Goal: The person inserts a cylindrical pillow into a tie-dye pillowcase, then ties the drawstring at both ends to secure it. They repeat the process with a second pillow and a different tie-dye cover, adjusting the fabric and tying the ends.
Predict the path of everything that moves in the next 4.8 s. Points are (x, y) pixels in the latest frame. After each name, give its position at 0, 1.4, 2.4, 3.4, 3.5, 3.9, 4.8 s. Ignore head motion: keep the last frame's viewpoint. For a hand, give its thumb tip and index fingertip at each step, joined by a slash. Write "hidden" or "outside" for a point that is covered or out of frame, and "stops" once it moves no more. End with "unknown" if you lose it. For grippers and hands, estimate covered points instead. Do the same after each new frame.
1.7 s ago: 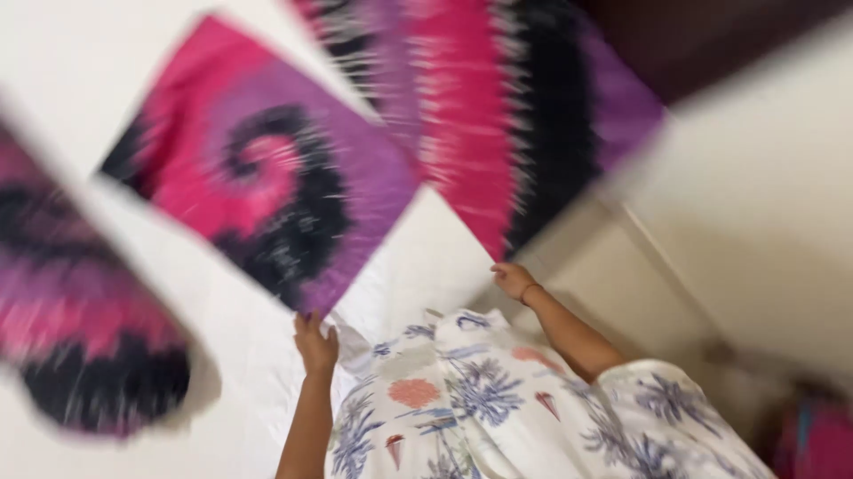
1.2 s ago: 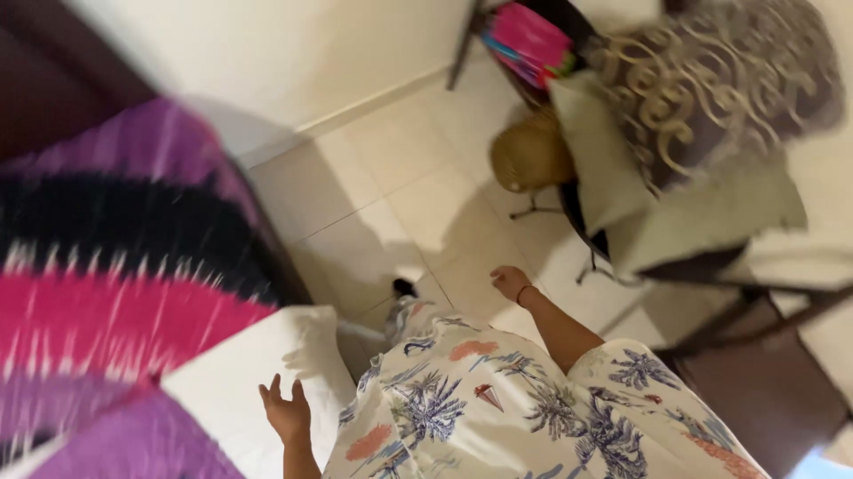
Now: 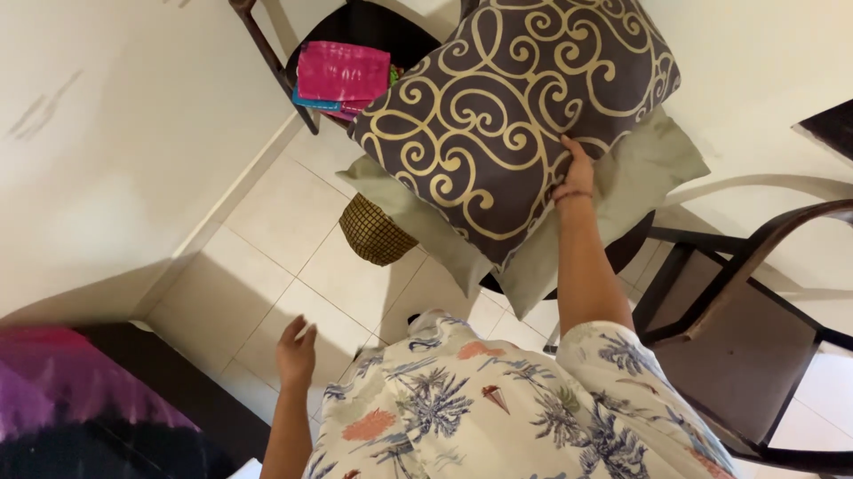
olive green pillow: (426, 226) (153, 11) (248, 225) outside outside outside outside
brown pillow with gold swirls: (513, 106) (536, 92) hidden hidden hidden hidden hidden
left hand: (314, 326)/(303, 315) (165, 108)/(129, 26) (37, 314)/(50, 299) outside outside outside outside
right hand: (563, 137)/(563, 143) (581, 116)/(574, 79) (173, 8)/(185, 39) outside outside outside outside

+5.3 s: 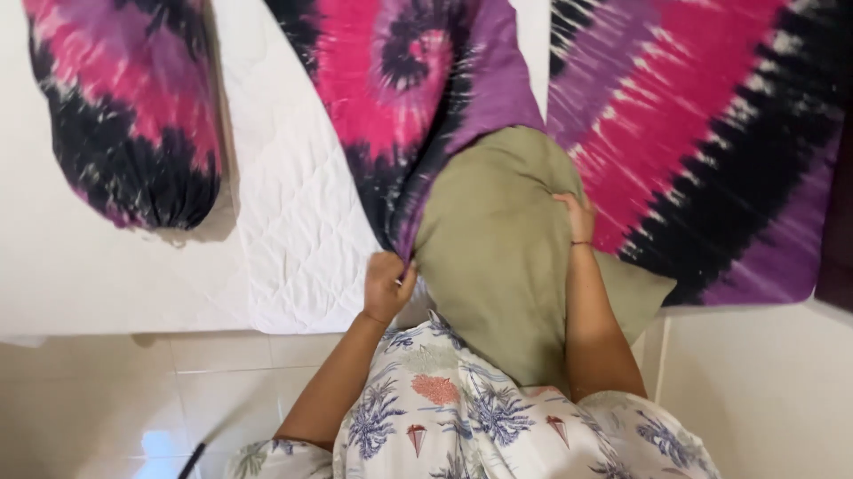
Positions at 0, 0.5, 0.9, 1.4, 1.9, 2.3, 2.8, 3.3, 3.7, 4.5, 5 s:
spiral tie-dye pillowcase: (413, 80) (425, 66) (448, 55) (460, 52) (466, 76) (446, 106) (436, 109) (371, 89) (376, 121) (339, 121) (434, 153)
olive green pillow: (507, 253) (508, 258) (513, 272) (529, 269) (527, 265) (525, 249) (520, 228) (517, 320) (501, 281) (464, 305) (492, 293)
left hand: (414, 259)/(403, 270) (449, 137)/(454, 109) (498, 117)/(500, 101) (533, 131)/(546, 120) (558, 187)/(559, 181) (470, 183)/(471, 166) (401, 235)/(396, 236) (419, 178)/(416, 177) (354, 235)/(353, 208) (396, 230)/(400, 216) (385, 265)/(382, 255)
right hand: (561, 194)/(560, 196) (533, 210)/(535, 199) (535, 214)/(535, 202) (525, 212)/(532, 193) (549, 201)/(545, 200) (569, 191)/(583, 183) (503, 284)/(513, 240) (543, 296)/(547, 294) (553, 291)/(549, 272) (482, 290)/(482, 287) (548, 283)/(544, 265)

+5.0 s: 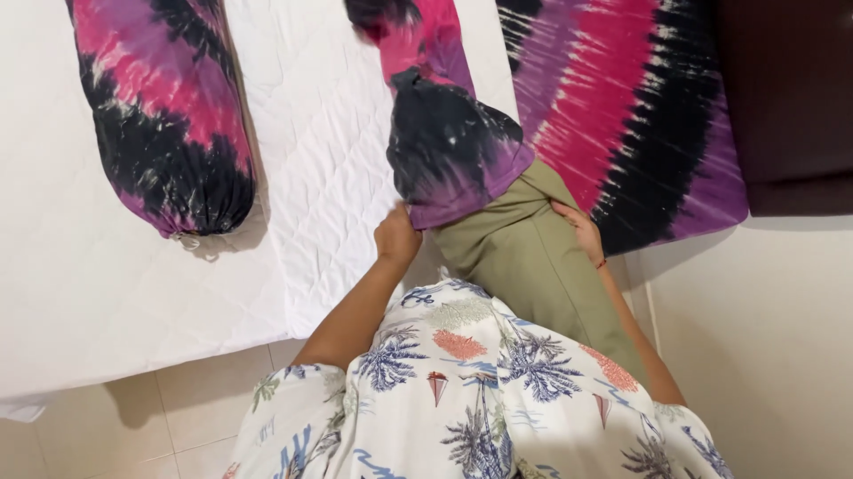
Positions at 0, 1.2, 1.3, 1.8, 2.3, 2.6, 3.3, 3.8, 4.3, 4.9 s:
spiral tie-dye pillowcase: (443, 120) (460, 76) (463, 66) (405, 99) (404, 82) (391, 74) (400, 155) (433, 139) (484, 144) (515, 25)
olive green pillow: (513, 239) (554, 202) (567, 159) (493, 173) (492, 170) (504, 178) (555, 260) (531, 244) (594, 220) (551, 145)
left hand: (416, 226)/(411, 218) (557, 146)/(550, 147) (508, 173)/(507, 167) (408, 249)/(404, 231) (462, 141)/(441, 104) (461, 97)/(459, 78) (528, 236)/(522, 226) (474, 212)/(474, 164) (553, 233)/(570, 204) (497, 108)/(500, 79)
right hand: (561, 213)/(552, 201) (555, 182)/(557, 177) (520, 206)/(517, 195) (524, 131)/(543, 112) (524, 181)/(523, 162) (540, 217)/(542, 191) (526, 286)/(517, 266) (559, 259)/(571, 239) (626, 220)/(640, 194) (633, 131)/(602, 114)

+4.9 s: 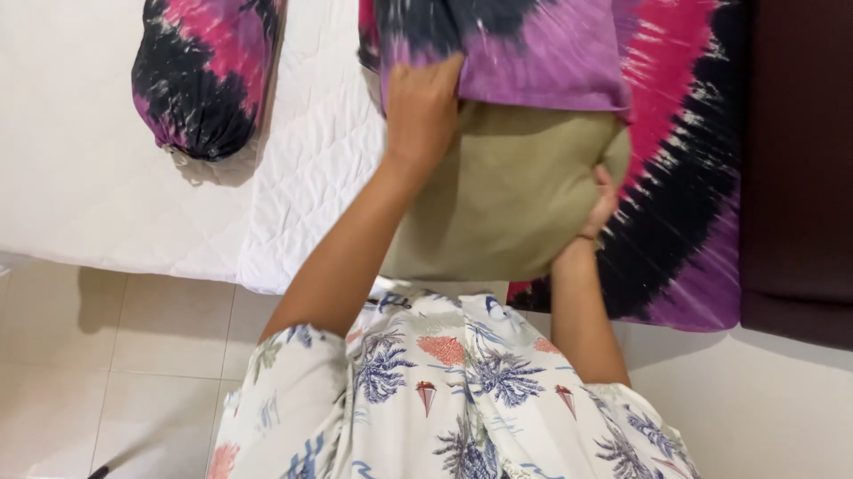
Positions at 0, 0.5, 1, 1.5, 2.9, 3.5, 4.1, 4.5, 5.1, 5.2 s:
spiral tie-dye pillowcase: (507, 40) (456, 93) (460, 97) (470, 77) (520, 91) (512, 87) (475, 100) (477, 134) (459, 114) (469, 105)
olive green pillow: (507, 153) (456, 193) (479, 203) (495, 186) (495, 236) (477, 198) (449, 199) (445, 240) (438, 208) (451, 195)
left hand: (452, 93)/(456, 62) (385, 220)/(358, 210) (464, 266)/(462, 262) (455, 195)/(424, 147) (569, 161)/(567, 159) (410, 147)/(417, 129) (392, 181)/(399, 169) (373, 218)/(376, 195) (349, 241)/(342, 218) (351, 240)/(344, 217)
right hand: (597, 170)/(574, 148) (515, 237)/(543, 231) (423, 212)/(470, 170) (523, 169)/(524, 157) (525, 197)/(536, 187) (423, 195)/(439, 168) (495, 168)/(492, 153) (494, 232)/(494, 227) (500, 166)/(494, 165) (517, 145)/(518, 138)

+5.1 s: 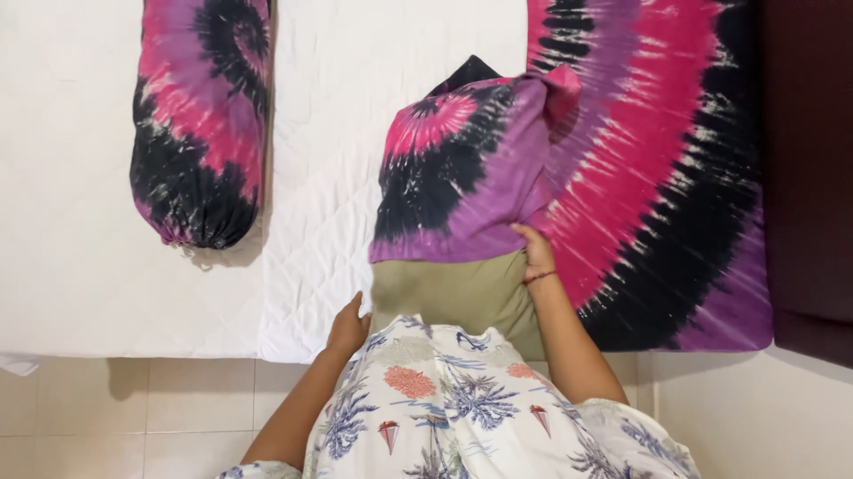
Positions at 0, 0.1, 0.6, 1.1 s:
spiral tie-dye pillowcase: (467, 166) (475, 164) (487, 149) (457, 156)
olive green pillow: (456, 273) (470, 267) (498, 266) (454, 260)
left hand: (368, 315)/(358, 290) (370, 314)/(360, 289) (362, 306)/(353, 283) (383, 296)/(370, 271)
right hand: (516, 226)/(509, 223) (535, 214)/(534, 202) (425, 263)/(426, 232) (469, 237)/(467, 212)

